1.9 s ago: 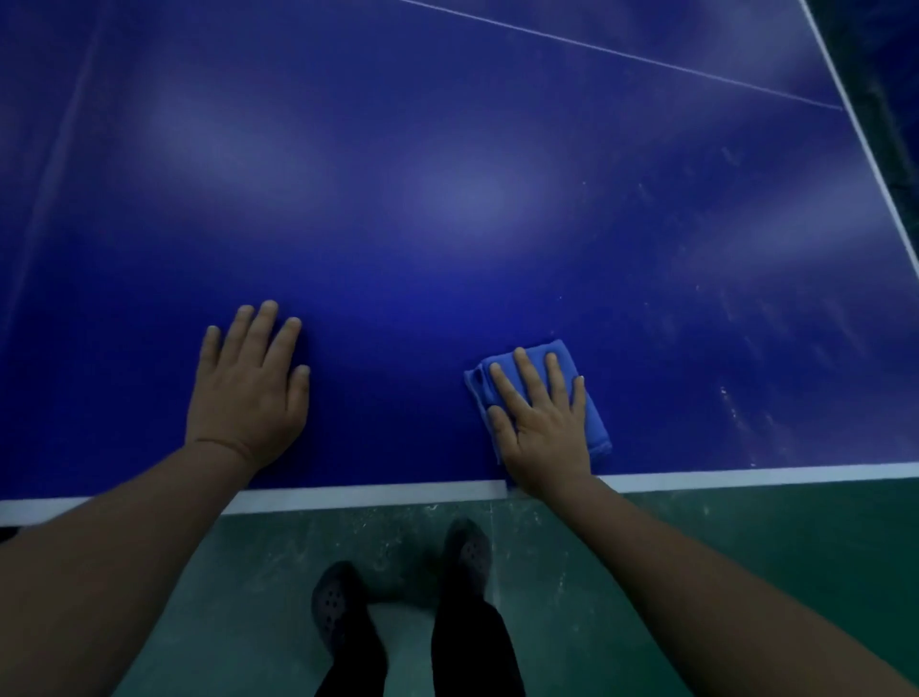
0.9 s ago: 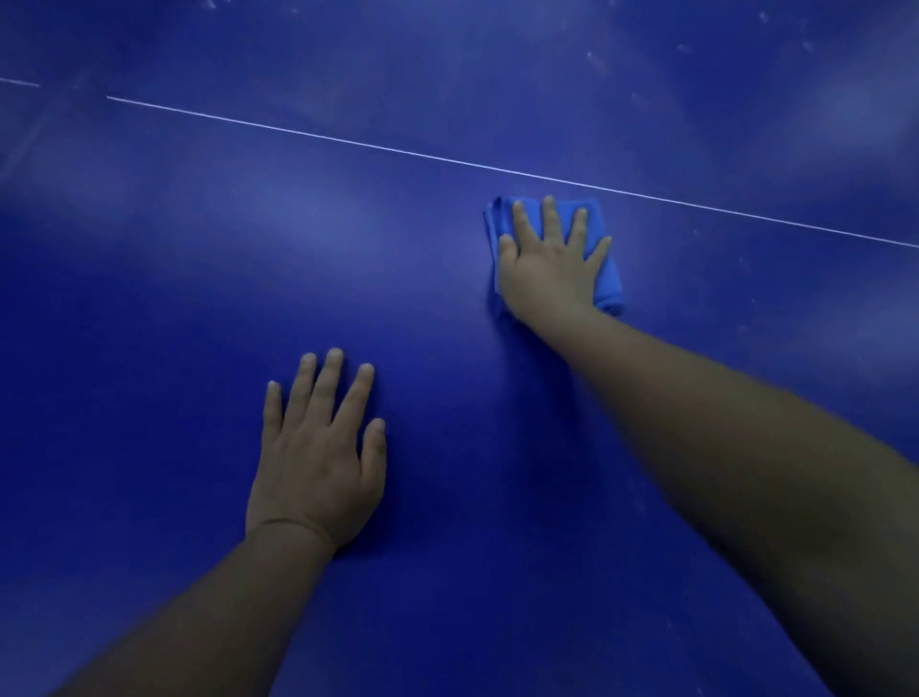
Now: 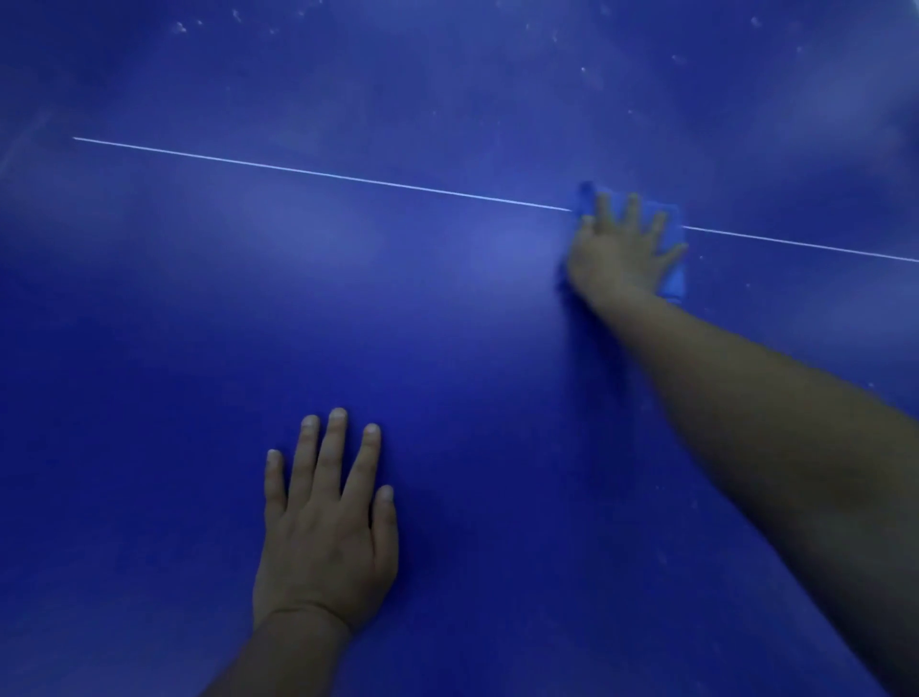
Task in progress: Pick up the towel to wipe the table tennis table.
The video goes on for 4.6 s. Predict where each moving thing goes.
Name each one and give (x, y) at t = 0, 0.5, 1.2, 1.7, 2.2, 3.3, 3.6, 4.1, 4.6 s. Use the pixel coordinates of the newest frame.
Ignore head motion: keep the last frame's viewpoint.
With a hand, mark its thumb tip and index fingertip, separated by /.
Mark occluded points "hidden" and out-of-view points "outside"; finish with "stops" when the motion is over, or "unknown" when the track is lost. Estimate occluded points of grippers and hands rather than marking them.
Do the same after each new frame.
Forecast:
folded blue towel: (629, 244) (639, 256) (560, 361) (549, 300) (675, 294) (686, 376) (675, 550) outside outside
left hand: (381, 489)/(363, 433) (381, 489)/(361, 432) (380, 488)/(364, 432) (381, 488)/(365, 433) (380, 488)/(363, 432) (380, 488)/(362, 426) (380, 485)/(362, 424) (379, 538)/(361, 458) outside
right hand: (593, 223)/(609, 197) (594, 245)/(602, 208) (511, 390)/(493, 341) (499, 315)/(487, 272) (625, 281)/(630, 241) (629, 368)/(631, 323) (640, 594)/(595, 541) outside outside

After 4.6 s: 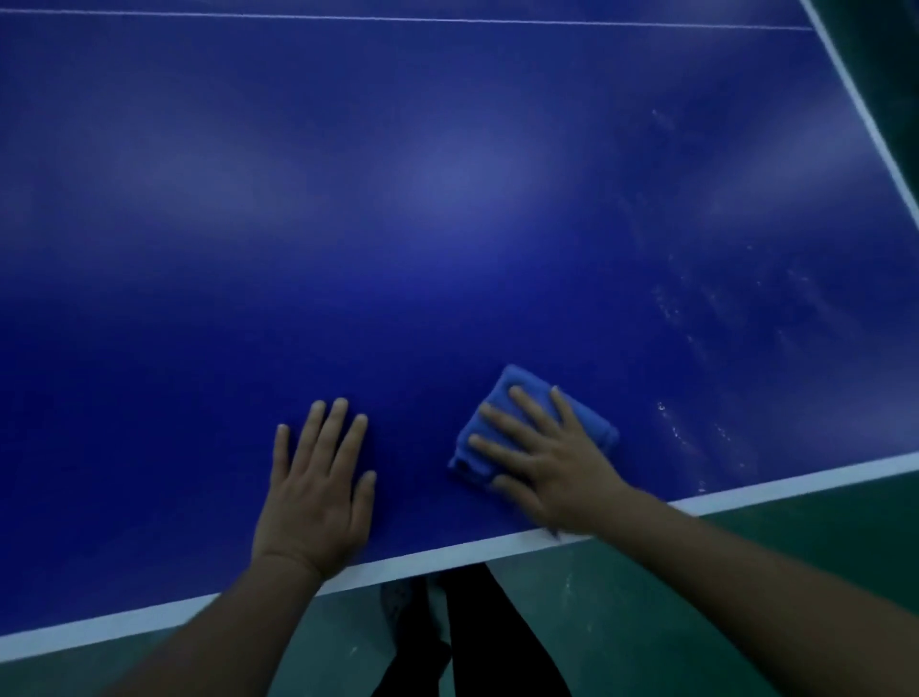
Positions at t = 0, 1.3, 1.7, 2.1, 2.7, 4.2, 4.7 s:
folded blue towel: (533, 440) (570, 420) (563, 395) (659, 449) (750, 450) (736, 459) (569, 417)
left hand: (367, 472)/(355, 420) (366, 465)/(356, 413) (362, 464)/(354, 412) (361, 464)/(354, 413) (458, 498)/(431, 440) (502, 502)/(470, 446) (497, 501)/(464, 445)
right hand: (497, 474)/(476, 430) (520, 416)/(522, 370) (524, 405)/(510, 361) (619, 437)/(623, 394) (715, 424)/(737, 391) (690, 449)/(705, 404) (523, 426)/(521, 376)

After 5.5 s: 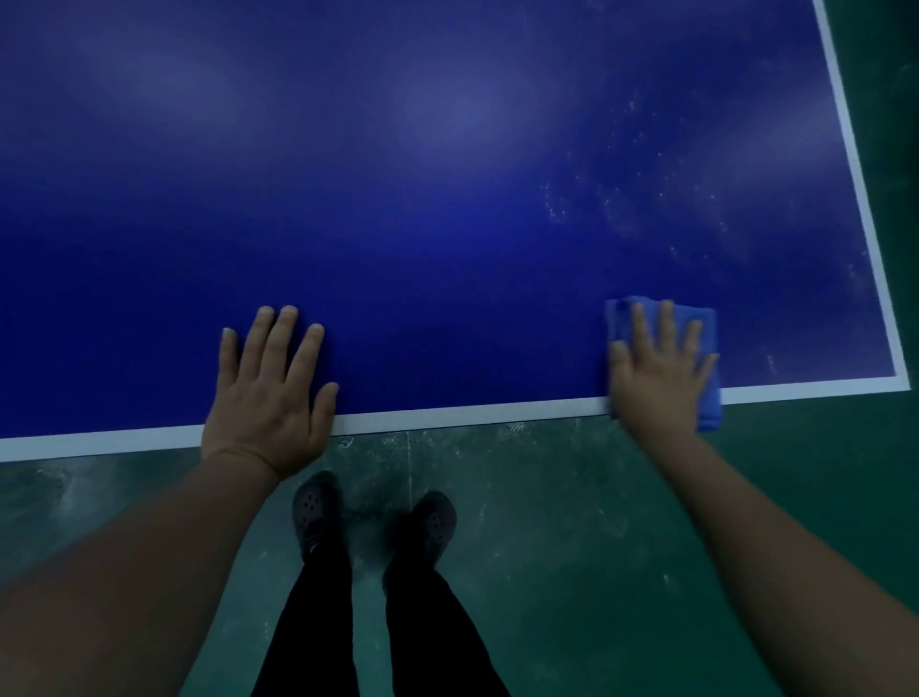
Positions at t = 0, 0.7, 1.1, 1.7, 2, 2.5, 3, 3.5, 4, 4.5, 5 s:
folded blue towel: (663, 362) (554, 312) (541, 218) outside outside outside outside outside outside (508, 8) outside
left hand: (328, 380)/(304, 327) (326, 371)/(305, 327) (370, 168)/(358, 133) (392, 56)/(368, 23) (391, 68)/(372, 44) (388, 72)/(372, 53) (389, 74)/(370, 52) (390, 72)/(371, 51) (390, 72)/(371, 50) (389, 67)/(370, 48) (385, 65)/(369, 44)
right hand: (618, 346)/(642, 307) (505, 312)/(514, 266) (494, 220)/(503, 175) outside outside outside outside outside (488, 10)/outside (487, 44)/(458, 21) outside

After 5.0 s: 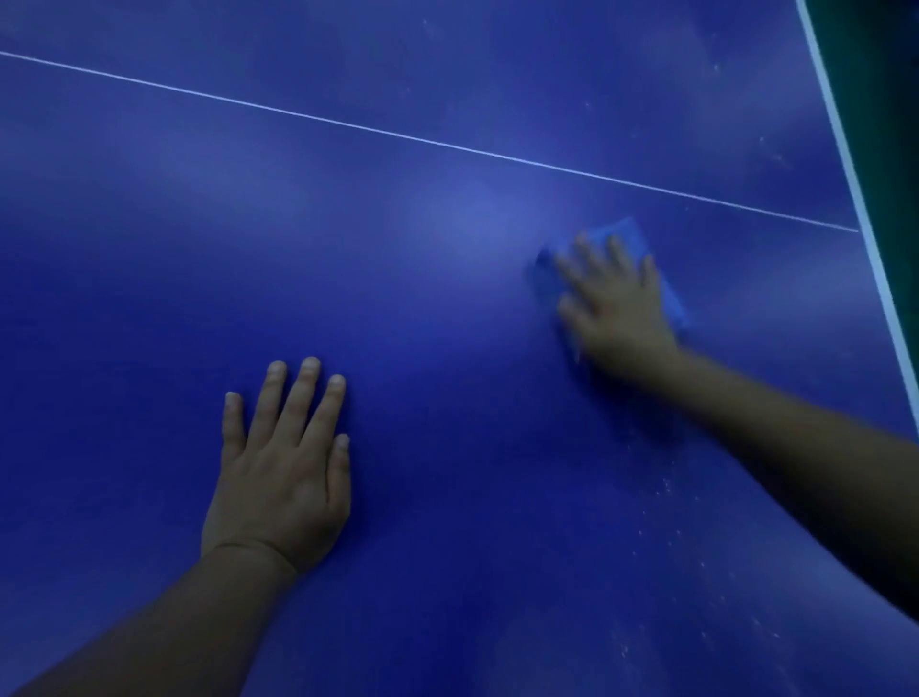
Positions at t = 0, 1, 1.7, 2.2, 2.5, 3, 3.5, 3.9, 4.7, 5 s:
folded blue towel: (609, 290) (660, 383) outside outside outside outside outside outside outside outside
left hand: (339, 437)/(331, 380) (340, 436)/(329, 374) outside/(293, 647) outside outside outside outside outside outside outside
right hand: (563, 294)/(563, 246) (605, 368)/(620, 321) outside outside outside outside outside outside outside outside

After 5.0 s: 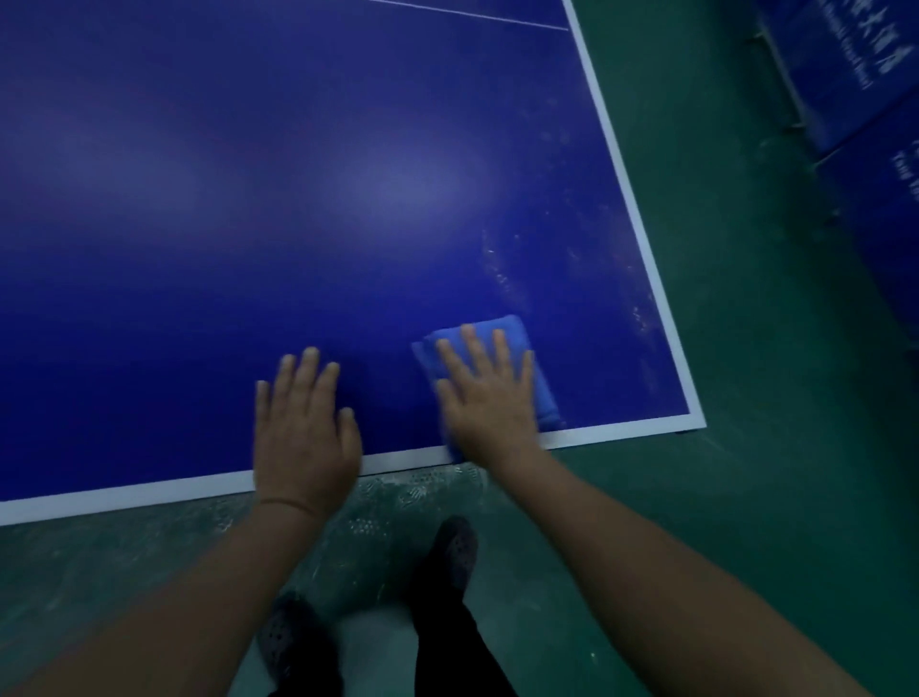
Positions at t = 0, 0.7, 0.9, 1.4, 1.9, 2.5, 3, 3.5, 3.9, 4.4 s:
folded blue towel: (487, 384) (650, 326) (596, 385) (652, 317) (643, 341) (557, 405) (644, 395) (666, 401) (655, 344) (659, 370)
left hand: (345, 409)/(325, 364) (419, 410)/(384, 367) stops
right hand: (442, 380)/(446, 339) (614, 315)/(624, 282) (555, 400)/(552, 356) (640, 317)/(628, 294) (628, 316)/(631, 295) (527, 431)/(509, 391) (606, 396)/(604, 360) (637, 394)/(655, 360) (628, 330)/(645, 300) (633, 353)/(652, 322)

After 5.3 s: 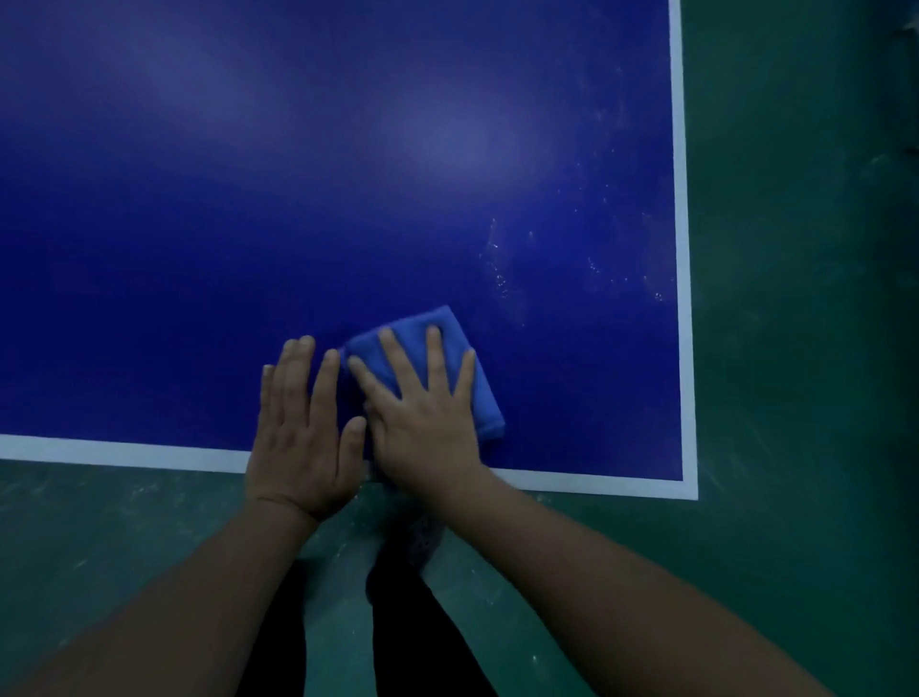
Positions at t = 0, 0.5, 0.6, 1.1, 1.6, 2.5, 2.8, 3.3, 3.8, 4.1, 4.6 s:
folded blue towel: (422, 385) (596, 326) (543, 369) (640, 425) (665, 427) (550, 380) (445, 313) (463, 231) (570, 288) (649, 169) (646, 276)
left hand: (352, 410)/(321, 349) (365, 413)/(343, 368) (366, 415)/(342, 369) (366, 416)/(340, 366) (371, 415)/(342, 365) (364, 415)/(344, 369) (364, 413)/(348, 370) (365, 399)/(342, 371) (506, 388)/(448, 361) (517, 391)/(469, 364) (513, 391)/(468, 362)
right hand: (365, 406)/(360, 356) (559, 315)/(572, 273) (499, 376)/(496, 329) (601, 416)/(614, 369) (627, 413)/(649, 369) (504, 372)/(521, 325) (393, 316)/(401, 268) (416, 239)/(411, 192) (539, 313)/(518, 272) (619, 173)/(601, 139) (620, 302)/(586, 273)

